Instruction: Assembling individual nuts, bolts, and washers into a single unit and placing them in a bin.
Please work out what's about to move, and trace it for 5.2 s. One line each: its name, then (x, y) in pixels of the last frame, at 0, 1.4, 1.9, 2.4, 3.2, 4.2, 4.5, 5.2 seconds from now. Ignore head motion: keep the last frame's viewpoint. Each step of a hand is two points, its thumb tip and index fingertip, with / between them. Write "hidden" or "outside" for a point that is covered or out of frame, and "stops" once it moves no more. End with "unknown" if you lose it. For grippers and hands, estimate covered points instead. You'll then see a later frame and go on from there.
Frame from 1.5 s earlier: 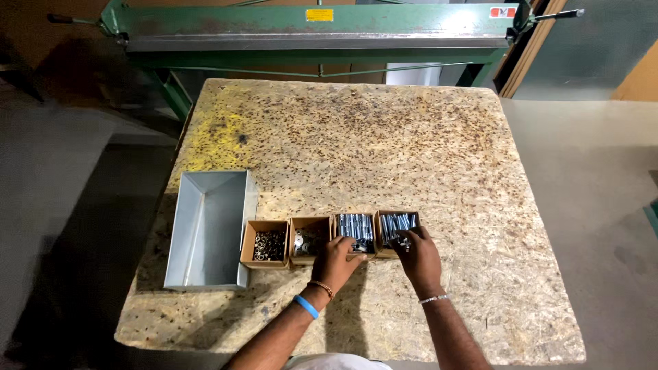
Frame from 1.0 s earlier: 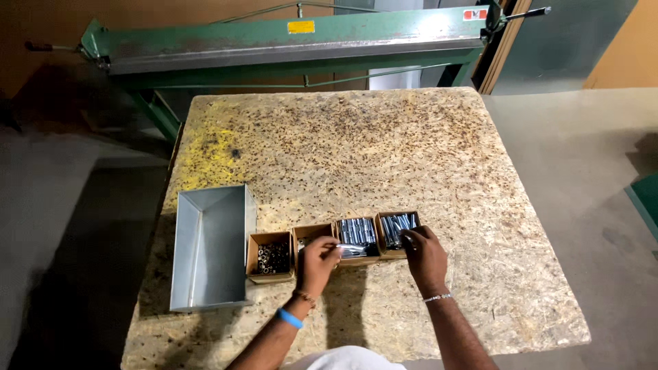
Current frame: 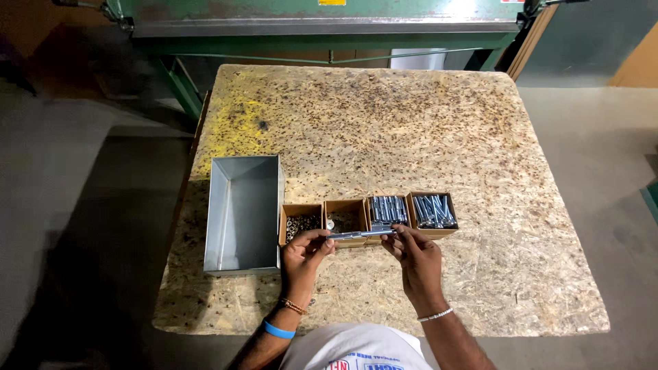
steel bolt: (376, 232) (394, 255) (378, 249) (373, 260) (379, 258) (364, 259) stops
metal sleeve: (344, 235) (392, 252) (376, 247) (372, 258) (378, 257) (363, 259) stops
steel washer: hidden hidden (369, 238) (365, 249) (373, 249) (355, 257) stops
left hand: (332, 242)/(330, 234) (346, 223)/(347, 226) (366, 239)/(366, 231) (319, 235)/(323, 226) (303, 220)/(308, 225) (354, 260)/(354, 251) (353, 255)/(352, 256) (348, 258)/(355, 251)
right hand: (400, 230)/(395, 225) (392, 252)/(383, 241) (376, 245)/(373, 248) (372, 253)/(366, 255) (381, 255)/(381, 259) (362, 262)/(361, 265) stops

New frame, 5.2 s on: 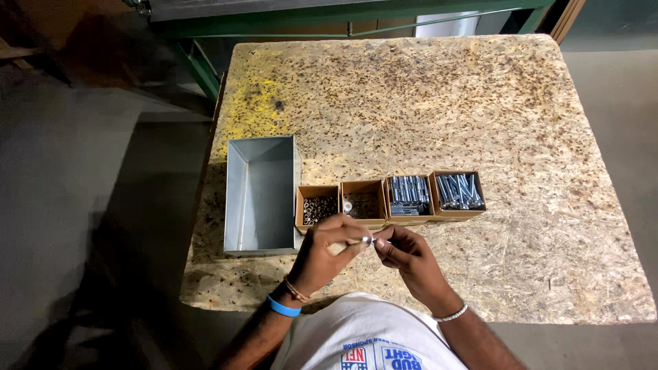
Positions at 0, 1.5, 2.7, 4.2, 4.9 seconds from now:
cardboard box of metal sleeves: (409, 197) (409, 197) (409, 197) (416, 197) (447, 188)
cardboard box of bolts: (459, 193) (459, 193) (459, 193) (461, 192) (493, 188)
steel bolt: (378, 242) (365, 253) (279, 174) (289, 177) (289, 177)
metal sleeve: (377, 242) (364, 253) (279, 174) hidden hidden
steel washer: (370, 241) (357, 252) hidden hidden hidden
small steel nut: (365, 241) (354, 251) hidden hidden hidden
left hand: (364, 242)/(371, 236) (355, 254)/(349, 257) (276, 184)/(277, 185) (413, 224)/(424, 170) (442, 217)/(454, 164)
right hand: (378, 243)/(377, 246) (367, 252)/(373, 264) (385, 241)/(381, 239) (468, 219)/(445, 164) (500, 218)/(477, 165)

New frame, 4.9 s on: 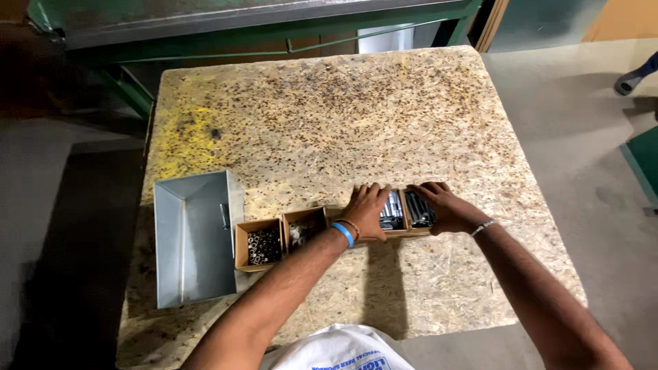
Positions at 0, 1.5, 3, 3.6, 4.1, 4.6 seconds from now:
cardboard box for washers: (306, 229) (336, 218) (340, 236) (342, 250) (337, 247) (333, 226)
cardboard box of metal sleeves: (382, 213) (398, 208) stops
cardboard box of bolts: (425, 209) (465, 209) stops
left hand: (383, 240)/(388, 187) (330, 239)/(339, 193) (336, 266)/(333, 211) (337, 283)/(336, 230) (333, 275)/(331, 230) (336, 254)/(323, 209)
right hand: (436, 234)/(410, 185) (361, 236)/(357, 239) (336, 264)/(327, 261) (343, 264)/(336, 254) (346, 262)/(339, 257) (353, 272)/(349, 270)

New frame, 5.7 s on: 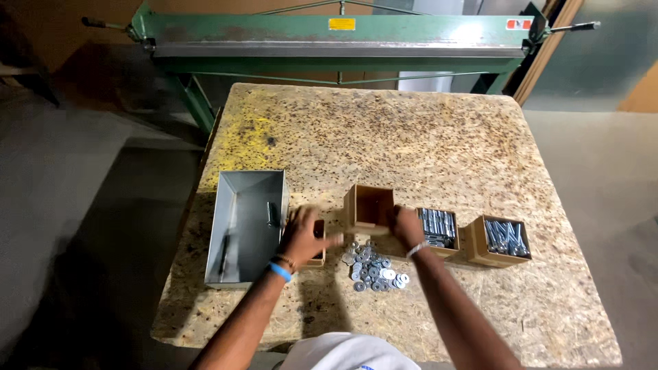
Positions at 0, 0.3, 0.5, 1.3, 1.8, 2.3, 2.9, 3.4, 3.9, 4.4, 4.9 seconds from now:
cardboard box for nuts: (309, 244) (309, 244) (309, 244) (309, 244) (308, 244) (316, 245) (313, 256) (314, 263) (310, 257) (309, 261) (308, 263)
cardboard box for washers: (369, 210) (404, 175) (418, 177) (503, 197) (493, 203) stops
left hand: (345, 233)/(319, 202) (314, 277)/(314, 225) (300, 272)/(311, 226) (295, 258)/(311, 218) (297, 266)/(310, 220) (307, 263)/(319, 225) (309, 273)/(312, 250) (314, 284)/(327, 235) (307, 276)/(320, 232) (303, 284)/(319, 239) (303, 287)/(318, 242)
right hand: (385, 220)/(390, 220) (419, 177)/(425, 181) (435, 173)/(441, 179) (529, 198)/(550, 208) (486, 186)/(497, 177) (335, 254)/(331, 271) (325, 284)/(321, 294) (306, 306)/(296, 298) (306, 293)/(295, 282) (305, 296)/(298, 283) (306, 291)/(302, 278)

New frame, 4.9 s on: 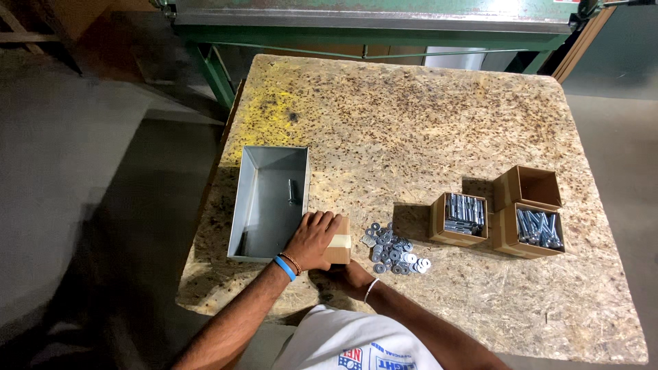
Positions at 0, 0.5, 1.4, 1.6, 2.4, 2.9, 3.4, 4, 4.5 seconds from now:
cardboard box for nuts: (329, 239) (329, 240) (328, 242) (327, 244) (328, 237) (326, 225) (308, 203) (282, 214) (289, 217)
left hand: (322, 263)/(339, 219) (322, 264)/(339, 220) (323, 268)/(339, 224) (323, 271)/(338, 230) (324, 264)/(339, 231) (324, 253)/(337, 220) (314, 230)/(296, 187) (291, 241)/(255, 204) (299, 244)/(263, 207)
right hand: (324, 267)/(320, 255) (324, 271)/(320, 257) (318, 277)/(314, 264) (319, 286)/(314, 282) (321, 285)/(317, 272) (362, 280)/(357, 286) (364, 241)/(365, 232) (352, 231)/(343, 226) (357, 245)/(360, 241)

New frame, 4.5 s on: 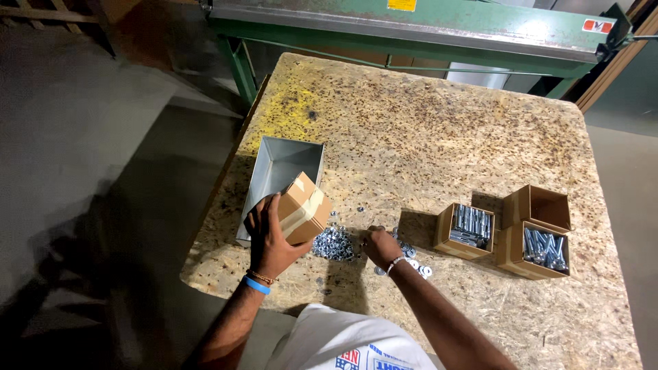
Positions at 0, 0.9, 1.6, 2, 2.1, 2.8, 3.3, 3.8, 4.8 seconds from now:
cardboard box for nuts: (301, 210) (305, 216) (276, 226) (300, 234) (312, 237) (452, 245) (493, 173) (482, 196) (446, 334)
left hand: (308, 238)/(277, 197) (311, 246)/(281, 205) (283, 238)/(243, 216) (282, 234)/(269, 217) (294, 237)/(283, 218) (399, 262)/(383, 227) (350, 259)/(343, 251) (367, 264)/(358, 244) (438, 367)/(437, 299)
right hand: (362, 249)/(365, 246) (362, 254)/(358, 248) (354, 225)/(351, 221) (346, 233)/(345, 224) (349, 233)/(350, 228) (465, 244)/(464, 240) (517, 170)/(527, 171) (506, 184)/(515, 166) (468, 313)/(460, 301)

